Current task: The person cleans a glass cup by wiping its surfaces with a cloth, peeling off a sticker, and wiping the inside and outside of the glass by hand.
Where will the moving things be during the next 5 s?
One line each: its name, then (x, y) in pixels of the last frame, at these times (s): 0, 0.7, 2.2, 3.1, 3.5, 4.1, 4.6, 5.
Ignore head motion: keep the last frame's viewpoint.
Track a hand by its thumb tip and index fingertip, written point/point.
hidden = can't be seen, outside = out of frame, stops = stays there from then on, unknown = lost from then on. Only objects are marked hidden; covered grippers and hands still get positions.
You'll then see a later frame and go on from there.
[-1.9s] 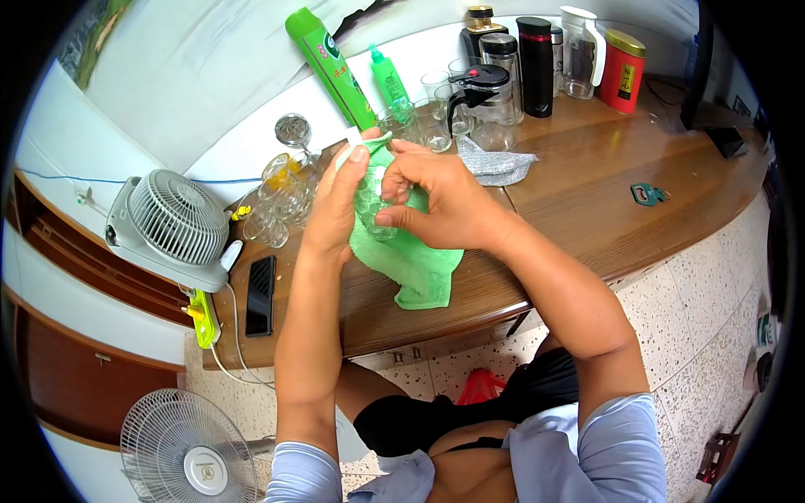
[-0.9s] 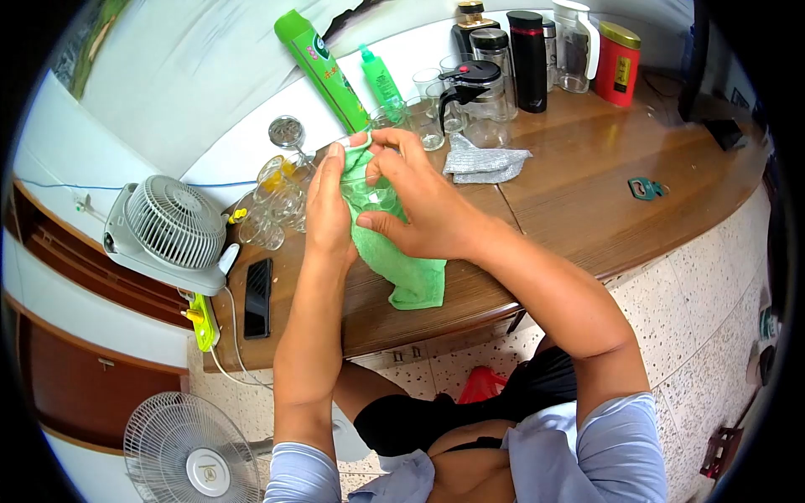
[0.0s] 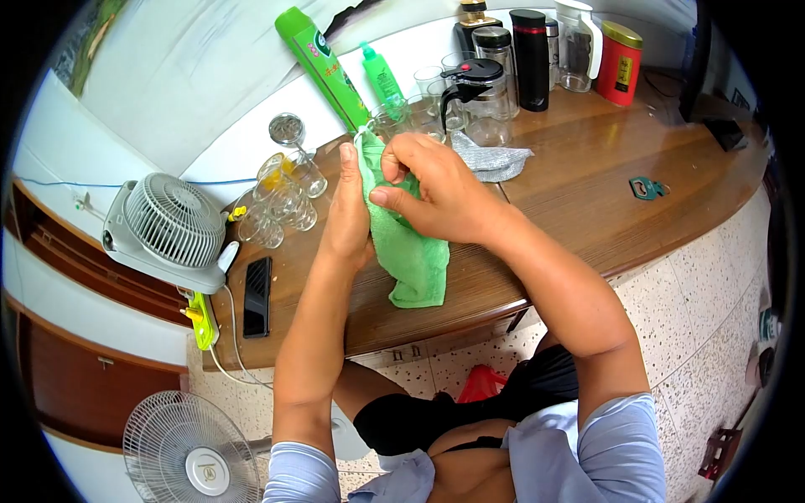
green cloth with white tag: (402, 245) (392, 252) (395, 246) (377, 256) (386, 255) (390, 256) (385, 250) (384, 260)
clear glass cup: (391, 186) (361, 191) (368, 202) (369, 186) (389, 192) (390, 200) (382, 187) (387, 205)
left hand: (338, 146)/(399, 153) (334, 145)/(387, 148) (334, 146)/(387, 153) (325, 150)/(366, 136) (357, 151)/(393, 147) (386, 167)/(386, 130) (340, 157)/(408, 151) (361, 173)/(374, 138)
right hand: (378, 193)/(399, 176) (377, 215)/(388, 211) (373, 196)/(383, 180) (363, 210)/(376, 187) (378, 210)/(387, 190) (379, 204)/(391, 190) (372, 202)/(389, 185) (385, 196)/(393, 188)

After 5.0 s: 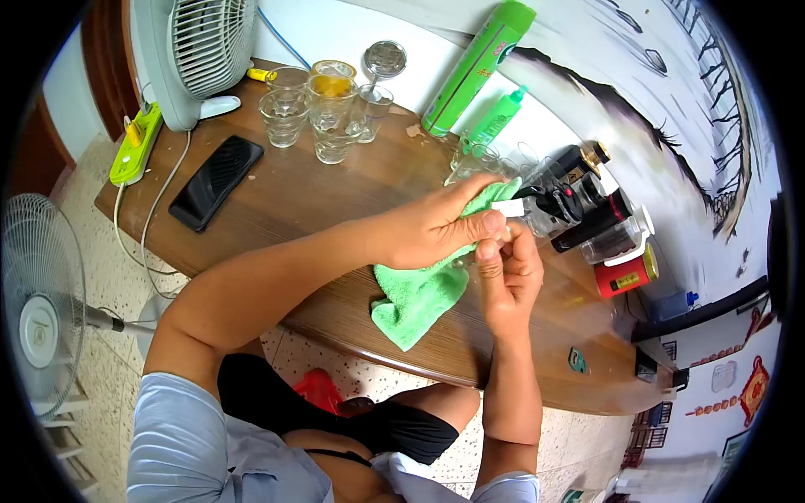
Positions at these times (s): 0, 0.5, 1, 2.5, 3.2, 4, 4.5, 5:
left hand: (502, 220)/(503, 185) (473, 184)/(499, 222) (489, 191)/(497, 190) (478, 172)/(501, 214) (476, 169)/(505, 219) (467, 161)/(484, 205) (468, 165)/(492, 213) (485, 182)/(481, 174)
right hand: (479, 243)/(483, 238) (447, 268)/(480, 261) (454, 248)/(469, 250) (467, 250)/(479, 251) (447, 253)/(484, 253) (450, 241)/(464, 235) (476, 248)/(472, 231) (461, 238)/(462, 233)

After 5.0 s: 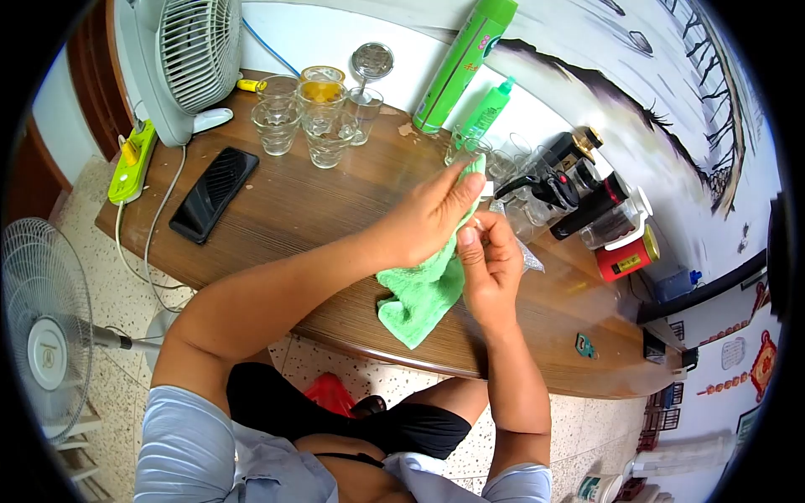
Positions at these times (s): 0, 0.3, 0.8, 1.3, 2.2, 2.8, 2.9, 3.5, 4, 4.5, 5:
green cloth with white tag: (424, 279) (425, 267) (426, 281) (433, 266) (430, 272) (416, 262) (416, 271) (424, 272) (435, 270) (427, 268) (431, 282)
clear glass cup: (460, 229) (461, 237) (463, 232) (489, 224) (486, 218) (457, 240) (460, 253) (467, 234) (497, 219) (471, 234) (472, 233)
left hand: (477, 175)/(474, 167) (459, 153)/(492, 198) (477, 180)/(476, 170) (462, 158)/(499, 200) (470, 146)/(491, 196) (458, 149)/(495, 205) (467, 158)/(496, 214) (471, 153)/(500, 204) (480, 171)/(500, 209) (476, 147)/(511, 205) (490, 210)/(487, 164)
right hand: (459, 231)/(460, 227) (462, 244)/(466, 235) (461, 233)/(463, 233) (493, 234)/(494, 222) (484, 231)/(493, 200) (426, 286)/(475, 265) (446, 264)/(490, 255) (440, 260)/(470, 249) (489, 238)/(510, 232) (444, 258)/(474, 250) (489, 221)/(481, 216)

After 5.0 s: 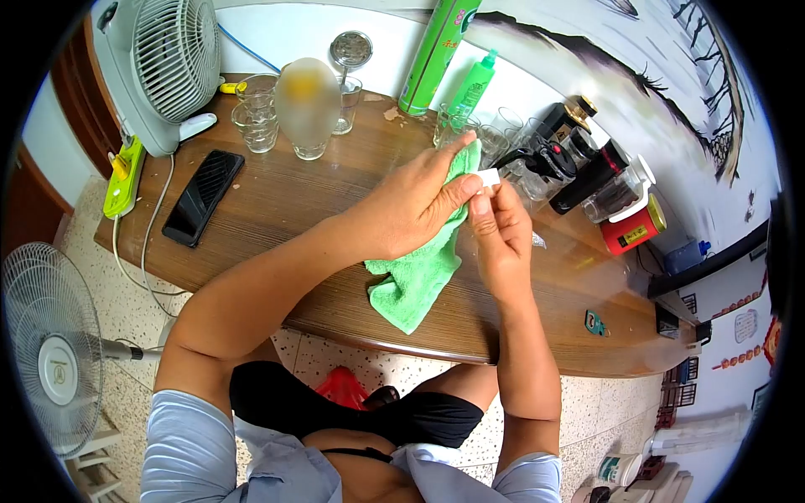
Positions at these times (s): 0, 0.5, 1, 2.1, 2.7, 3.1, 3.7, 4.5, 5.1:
green cloth with white tag: (419, 264) (415, 246) (410, 261) (423, 262) (436, 270) (422, 270) (430, 269) (423, 270) (415, 276)
clear glass cup: (457, 209) (459, 209) (437, 220) (449, 228) (469, 221) (443, 234) (465, 225) (457, 225) (444, 235)
left hand: (473, 183)/(468, 137) (442, 135)/(478, 177) (453, 141)/(467, 138) (451, 148)/(458, 146) (465, 160)/(480, 190) (453, 145)/(463, 163) (464, 160)/(474, 191) (458, 143)/(476, 191) (456, 139)/(475, 184)
right hand: (474, 196)/(466, 192) (458, 221)/(459, 218) (438, 225)/(439, 220) (459, 219)/(460, 202) (489, 203)/(500, 207) (457, 218)/(467, 210) (487, 203)/(493, 208) (475, 207)/(487, 205) (452, 236)/(468, 222)

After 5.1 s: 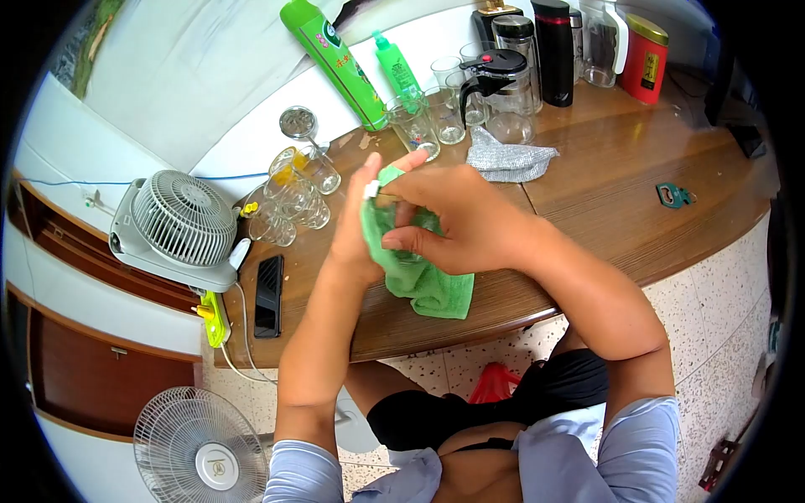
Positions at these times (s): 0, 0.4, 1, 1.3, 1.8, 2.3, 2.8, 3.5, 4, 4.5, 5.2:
green cloth with white tag: (418, 274) (415, 265) (415, 260) (419, 270) (427, 266) (406, 263) (407, 269) (416, 271) (415, 265) (419, 263) (423, 263)
clear glass cup: (405, 230) (402, 217) (394, 214) (404, 217) (409, 202) (397, 220) (396, 226) (403, 219) (404, 216) (408, 212) (412, 212)
left hand: (358, 150)/(423, 160) (345, 149)/(405, 145) (347, 145)/(418, 150) (361, 147)/(422, 163) (370, 155)/(394, 149) (337, 149)/(408, 149) (337, 150)/(393, 142) (345, 157)/(401, 151) (347, 151)/(410, 166) (357, 158)/(404, 154) (368, 152)/(431, 170)
right hand: (397, 232)/(402, 210) (396, 221)/(417, 214) (399, 214)/(413, 201) (395, 218)/(409, 203) (398, 203)/(407, 184) (394, 227)/(397, 214) (397, 239)/(394, 219) (400, 231)/(403, 213) (401, 216)/(407, 203) (404, 211)/(412, 199) (400, 207)/(416, 192)

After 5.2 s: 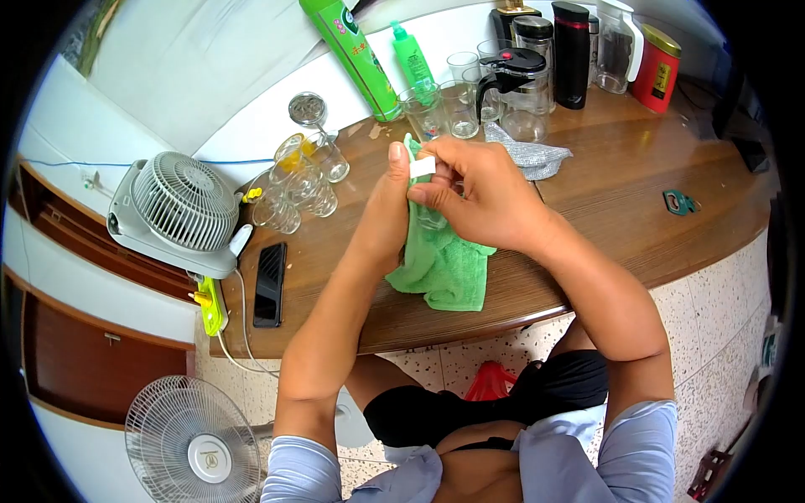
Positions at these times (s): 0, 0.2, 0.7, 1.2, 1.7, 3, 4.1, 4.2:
green cloth with white tag: (438, 254) (433, 258) (425, 253) (425, 253) (438, 250) (442, 248) (443, 240) (448, 240)
clear glass cup: (430, 201) (428, 205) (415, 203) (418, 203) (429, 189) (465, 197) (453, 162) (454, 164)
left hand: (389, 138)/(449, 161) (380, 136)/(439, 157) (362, 134)/(425, 142) (370, 135)/(437, 149) (389, 141)/(417, 130) (410, 159)/(439, 164) (402, 161)/(418, 158) (416, 168)/(438, 170)
right hand: (419, 195)/(436, 181) (419, 214)/(436, 192) (416, 215)/(418, 191) (421, 210)/(416, 186) (422, 183)/(422, 159) (443, 162)/(444, 164) (422, 167)/(421, 118) (437, 132)/(420, 127)

